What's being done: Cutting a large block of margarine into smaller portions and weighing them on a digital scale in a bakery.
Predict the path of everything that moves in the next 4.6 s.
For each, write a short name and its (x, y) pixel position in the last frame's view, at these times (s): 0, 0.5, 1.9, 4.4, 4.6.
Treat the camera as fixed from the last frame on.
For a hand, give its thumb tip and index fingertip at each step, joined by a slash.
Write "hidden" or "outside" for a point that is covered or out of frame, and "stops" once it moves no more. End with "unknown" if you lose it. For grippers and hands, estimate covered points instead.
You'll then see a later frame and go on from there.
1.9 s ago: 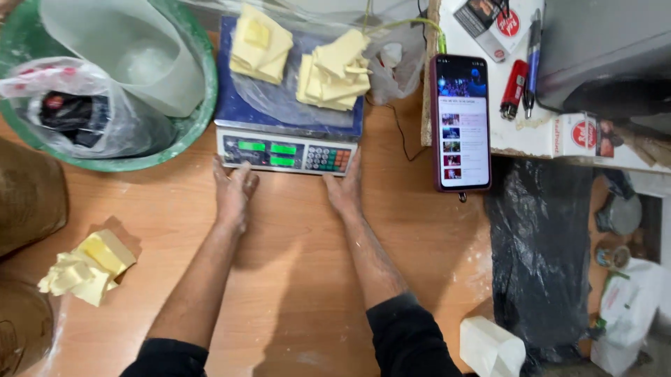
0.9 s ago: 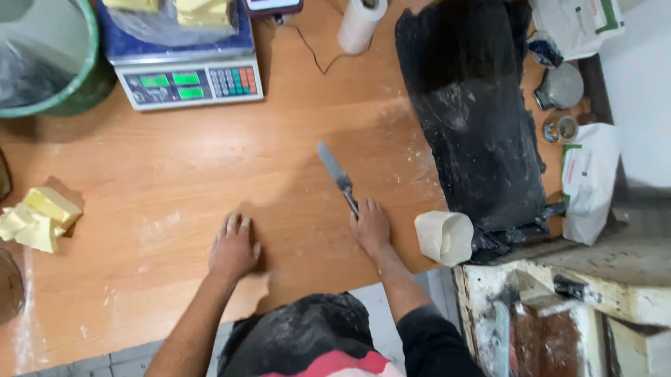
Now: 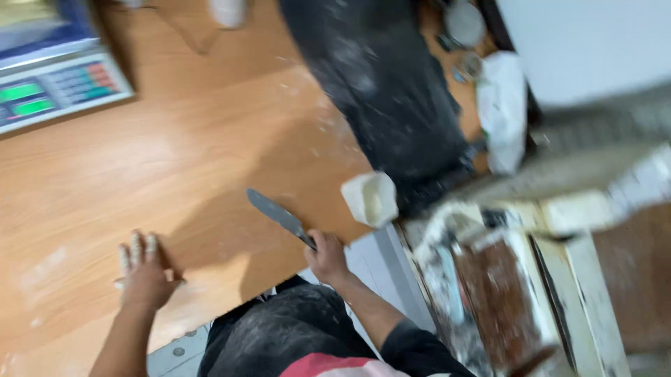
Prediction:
left hand: (179, 271)/(150, 229) (184, 276)/(154, 230) outside unknown
right hand: (308, 246)/(309, 236) (424, 313)/(434, 305) outside outside outside

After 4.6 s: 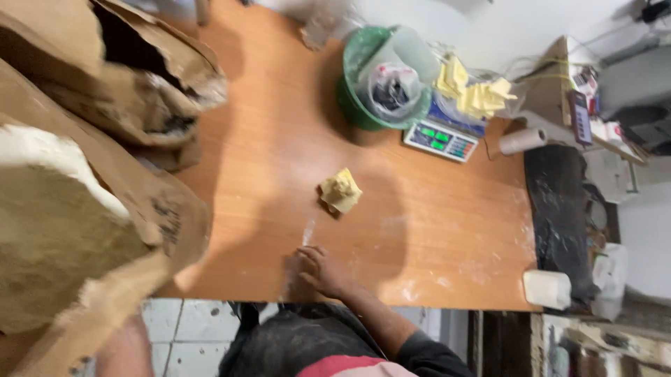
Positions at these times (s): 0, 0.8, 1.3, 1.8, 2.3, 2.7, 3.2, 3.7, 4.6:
small pile of margarine slices: (341, 192) (344, 198) (314, 163) (269, 120) (269, 120) hidden hidden hidden hidden
white plastic scoop container: (547, 289) (547, 289) (547, 289) (547, 289) (547, 289) (547, 289) (539, 239) (524, 159) (524, 159)
black plastic sheet: (558, 215) (558, 215) (558, 215) (558, 215) (558, 215) (558, 215) (558, 215) (558, 215) (649, 207)
right hand: (303, 273)/(300, 248) (344, 214)/(356, 198) (315, 178)/(323, 160) (308, 147)/(320, 128) (431, 270)/(438, 257) (532, 304)/(551, 302) (540, 251)/(545, 256) (566, 274)/(571, 271) (621, 288)/(624, 284)

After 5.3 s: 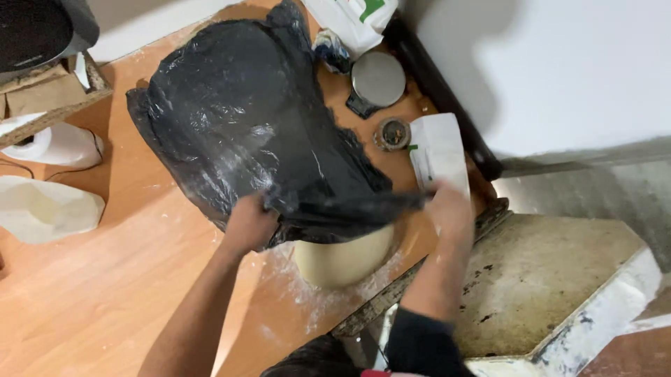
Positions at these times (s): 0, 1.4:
black plastic sheet: (252, 136) (223, 111)
round dough ball: (342, 254) (343, 237)
left hand: (270, 205)/(271, 191) (329, 227)/(307, 208)
right hand: (420, 199)/(428, 188) (387, 231)/(379, 223)

